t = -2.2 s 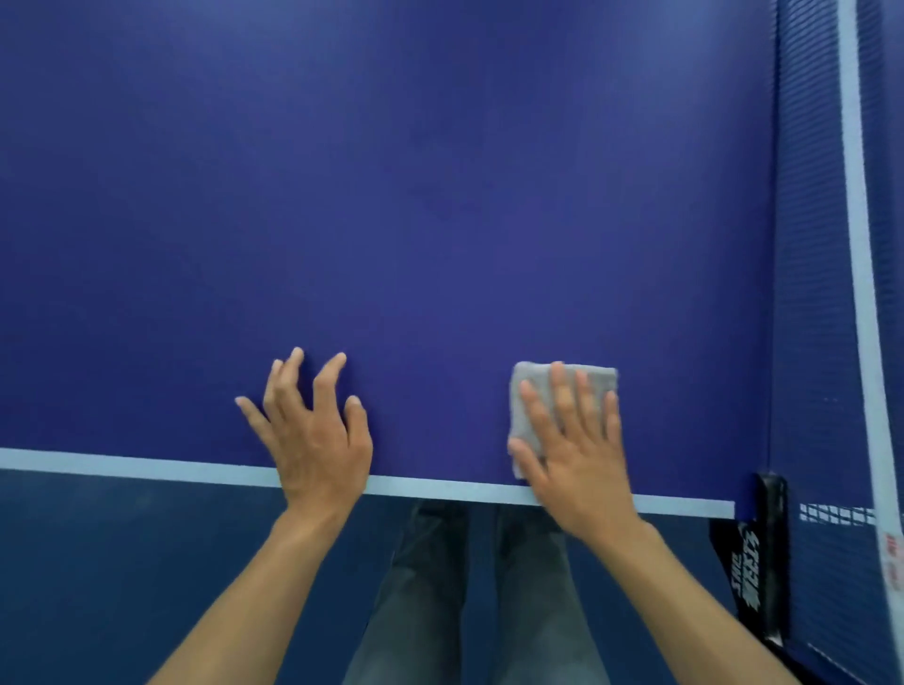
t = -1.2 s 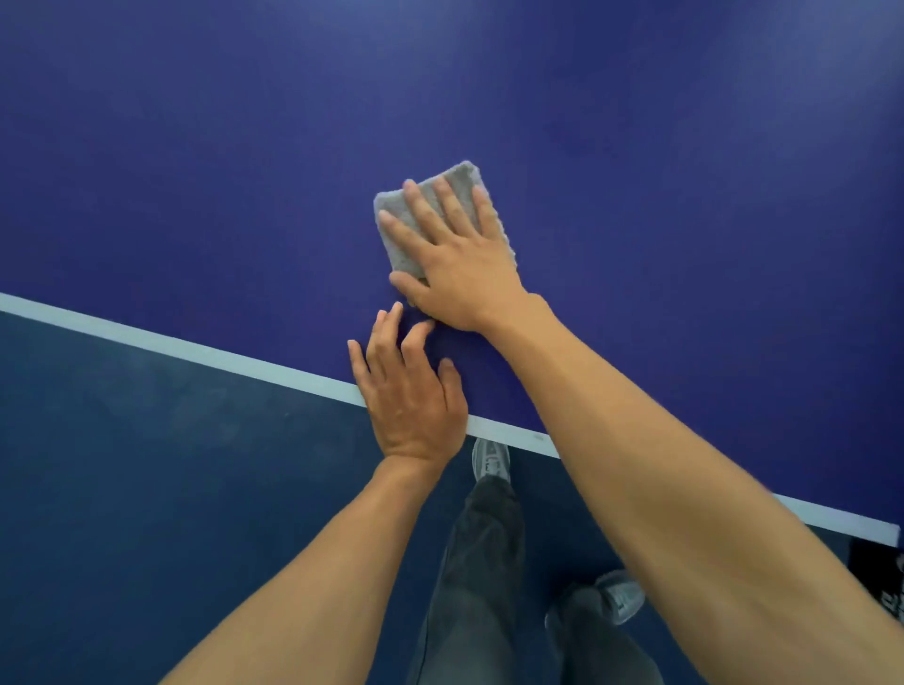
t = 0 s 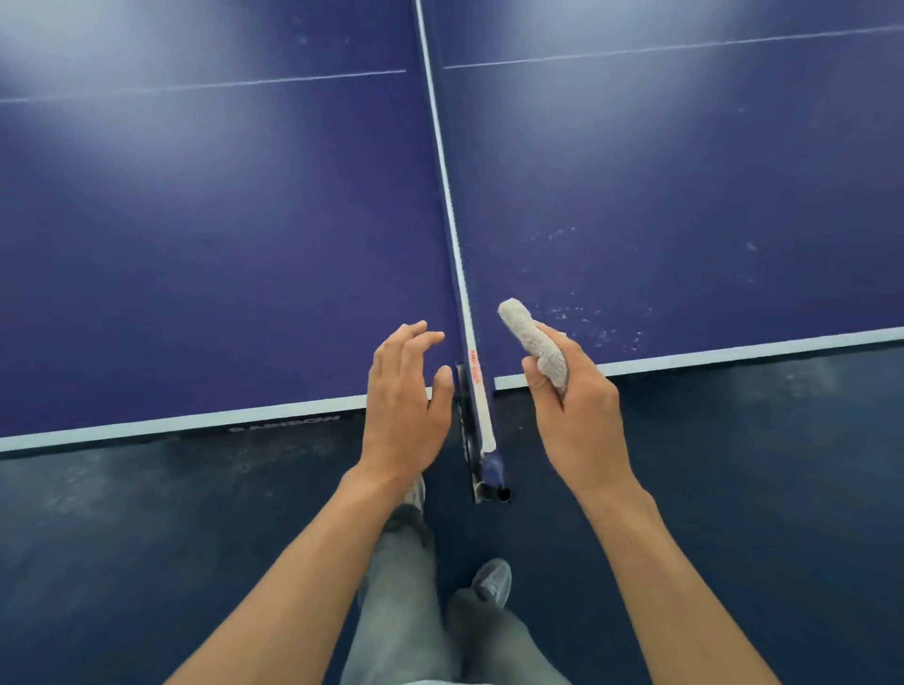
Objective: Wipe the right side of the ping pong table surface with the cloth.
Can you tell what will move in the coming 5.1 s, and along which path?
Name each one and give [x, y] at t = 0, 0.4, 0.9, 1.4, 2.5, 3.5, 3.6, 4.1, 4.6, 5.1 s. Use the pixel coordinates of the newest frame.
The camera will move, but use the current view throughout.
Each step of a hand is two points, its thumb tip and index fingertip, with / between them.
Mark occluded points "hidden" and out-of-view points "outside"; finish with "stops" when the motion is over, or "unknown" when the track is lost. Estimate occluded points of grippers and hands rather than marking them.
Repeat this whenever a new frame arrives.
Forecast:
folded gray cloth: [535, 343] [580, 322] [549, 299] [544, 283] [552, 274] [531, 181] [523, 204] [482, 208] [543, 149] [553, 125]
left hand: [441, 368]/[438, 338] [519, 314]/[517, 296] [523, 326]/[515, 307] [517, 333]/[499, 312] [505, 331]/[477, 317] [502, 264]/[481, 246] [482, 242]/[460, 226] [449, 253]/[430, 244] [479, 260]/[465, 247] [487, 189]/[469, 176]
right hand: [530, 357]/[532, 322] [573, 340]/[580, 306] [526, 316]/[525, 286] [537, 305]/[519, 290] [548, 298]/[521, 280] [510, 196]/[502, 171] [515, 225]/[494, 207] [472, 230]/[453, 211] [522, 158]/[518, 137] [531, 132]/[530, 112]

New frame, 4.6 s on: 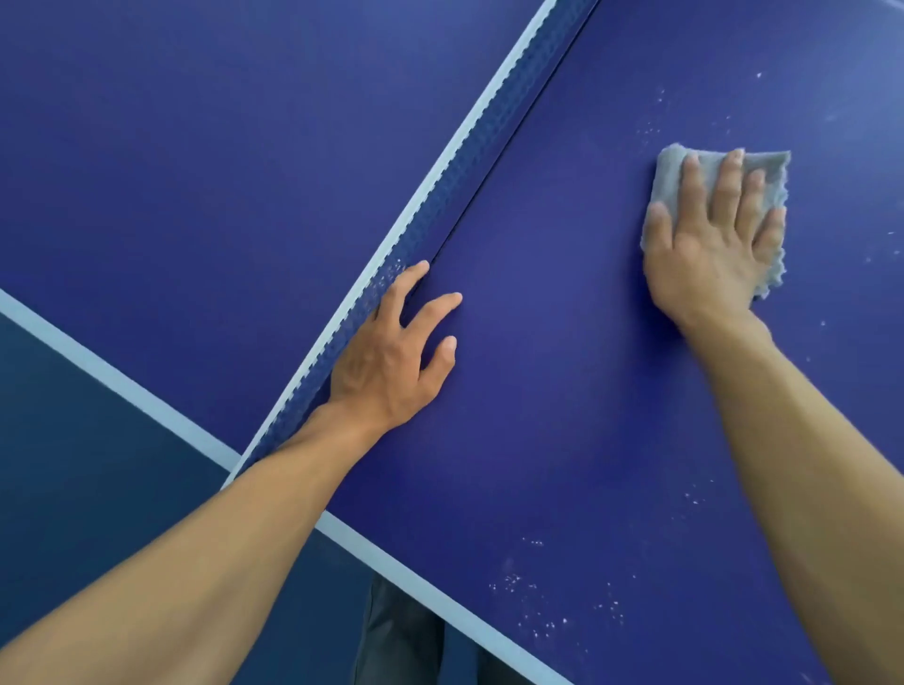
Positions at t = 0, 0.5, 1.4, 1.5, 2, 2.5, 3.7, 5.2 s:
folded gray cloth: [716, 220] [783, 183] [619, 122] [641, 156] [644, 113] outside [868, 170] [852, 181]
left hand: [446, 336]/[448, 296] [564, 224]/[560, 176] [564, 223]/[540, 179] [563, 225]/[538, 184] [564, 227]/[538, 184] [560, 228]/[536, 189] [564, 227]/[540, 190] [555, 232]/[539, 186]
right hand: [663, 211]/[699, 163] [730, 170]/[770, 124] [574, 139]/[576, 91] [599, 174]/[598, 129] [598, 127]/[605, 77] outside [805, 143]/[871, 110] [789, 172]/[830, 122]

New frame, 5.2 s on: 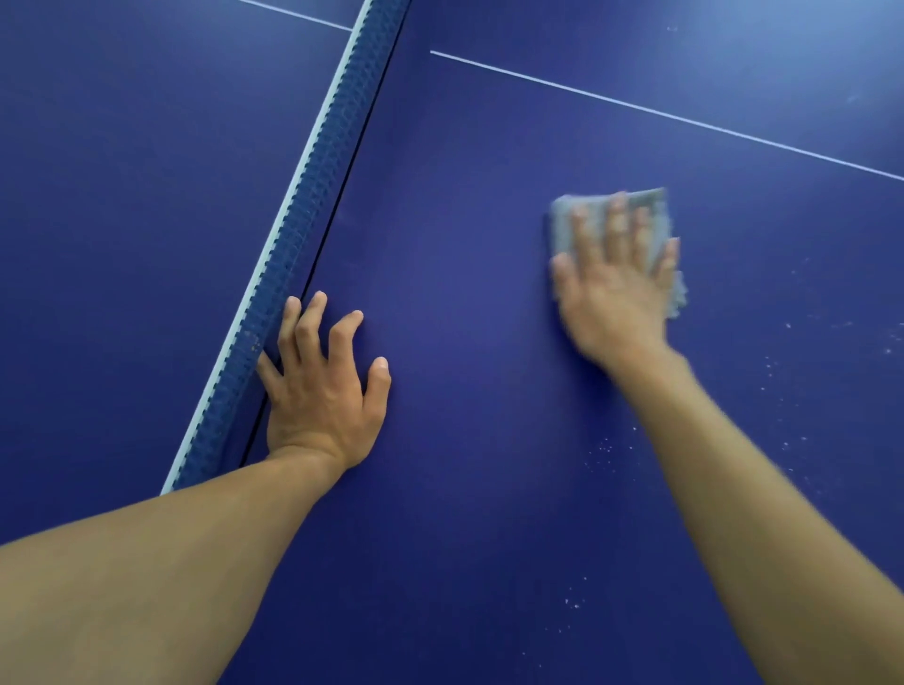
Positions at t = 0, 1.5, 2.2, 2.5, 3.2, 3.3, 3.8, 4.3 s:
folded gray cloth: [616, 257] [457, 675] outside [617, 681] [727, 638] [674, 630] [728, 591] [746, 514]
left hand: [375, 363]/[348, 321] [323, 556]/[316, 501] [277, 684]/[246, 628] [278, 683]/[248, 627] outside/[278, 643] outside/[324, 643] [481, 659]/[466, 595] [565, 497]/[558, 442]
right hand: [564, 260]/[584, 209] outside/[394, 649] outside [551, 663]/[592, 597] [665, 626]/[692, 559] [606, 623]/[633, 558] [674, 611]/[665, 539] [701, 546]/[684, 479]

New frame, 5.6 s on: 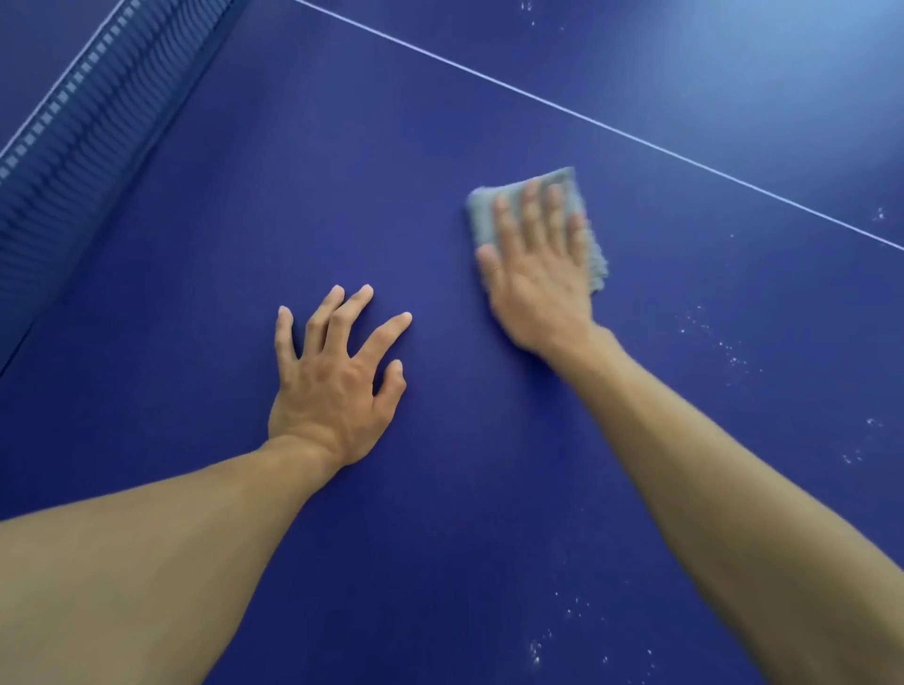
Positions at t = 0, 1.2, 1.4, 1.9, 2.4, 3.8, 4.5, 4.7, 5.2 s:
folded gray cloth: [535, 240] [658, 293] [707, 317] [693, 357] [698, 454] outside outside outside outside
left hand: [392, 361]/[393, 314] [392, 362]/[392, 315] [390, 364]/[390, 317] [392, 363]/[393, 314] [391, 362]/[393, 313] [373, 520]/[391, 463] outside outside/[455, 684] outside/[454, 683]
right hand: [490, 247]/[510, 196] [620, 293]/[634, 247] [668, 297]/[706, 261] [653, 336]/[696, 300] [656, 426]/[707, 394] outside/[647, 668] outside outside outside

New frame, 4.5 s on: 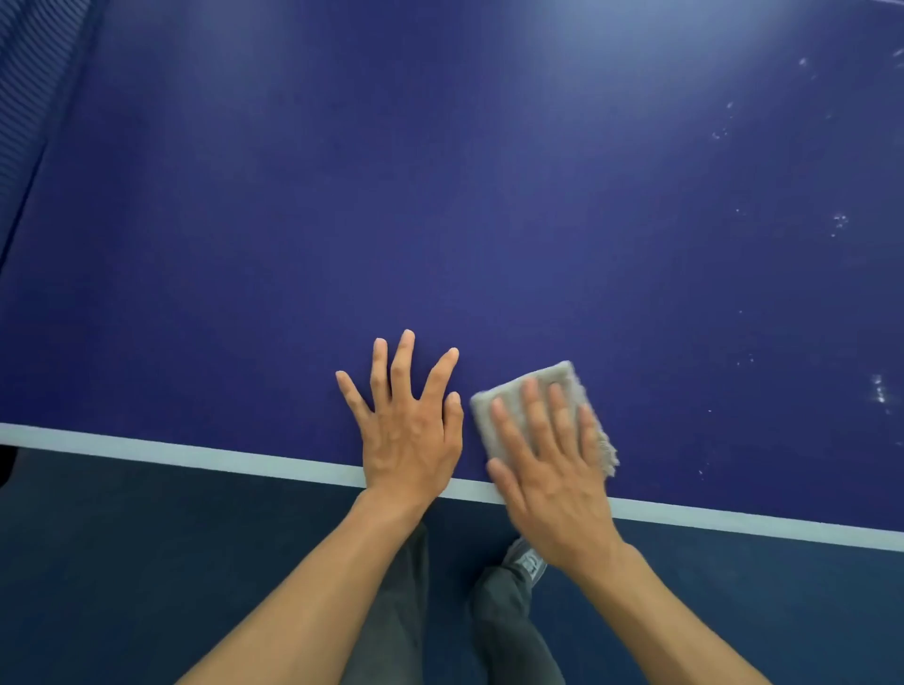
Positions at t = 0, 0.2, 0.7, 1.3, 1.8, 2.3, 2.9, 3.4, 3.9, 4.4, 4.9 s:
folded gray cloth: [544, 431] [639, 429] [713, 424] [843, 370] [843, 325] [847, 268] [818, 215] [850, 158] [813, 101] [760, 55] [682, 12]
left hand: [447, 395]/[445, 355] [447, 394]/[441, 354] [450, 395]/[439, 353] [450, 393]/[441, 349] [487, 359]/[473, 336] [606, 189]/[602, 157] [601, 175]/[601, 153] stops
right hand: [501, 453]/[507, 398] [597, 445]/[602, 392] [673, 439]/[672, 386] [805, 355]/[828, 317] [801, 312]/[820, 276] [801, 257]/[832, 223] [776, 202]/[809, 171] [817, 136]/[854, 116] [778, 85]/[805, 58] [728, 44]/[743, 13] [654, 5]/outside

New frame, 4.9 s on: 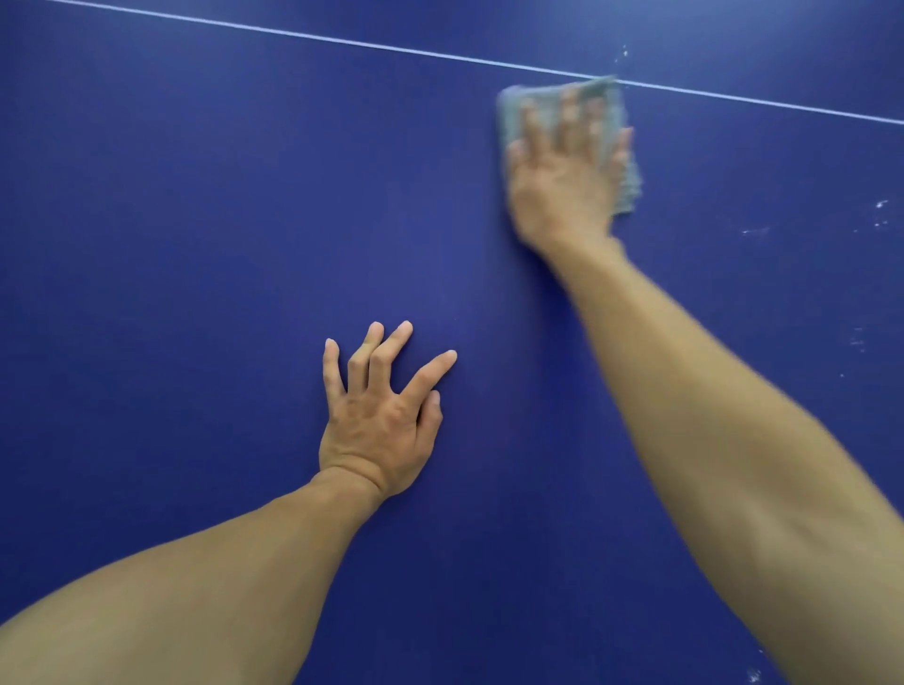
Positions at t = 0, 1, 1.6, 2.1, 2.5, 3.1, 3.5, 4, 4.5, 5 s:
folded gray cloth: [568, 151] [586, 287] [695, 226] [701, 161] [655, 233] [463, 315] [574, 630] outside outside outside
left hand: [429, 390]/[440, 350] [428, 390]/[438, 349] [430, 391]/[436, 349] [430, 387]/[438, 345] [431, 391]/[431, 350] [403, 381]/[393, 365] [407, 385]/[411, 360] [432, 571]/[428, 529] outside/[552, 682] outside/[547, 681]
right hand: [525, 148]/[536, 100] [541, 303]/[541, 253] [653, 236]/[651, 189] [658, 184]/[648, 139] [610, 239]/[610, 188] [432, 345]/[410, 303] [541, 648]/[519, 586] outside outside outside

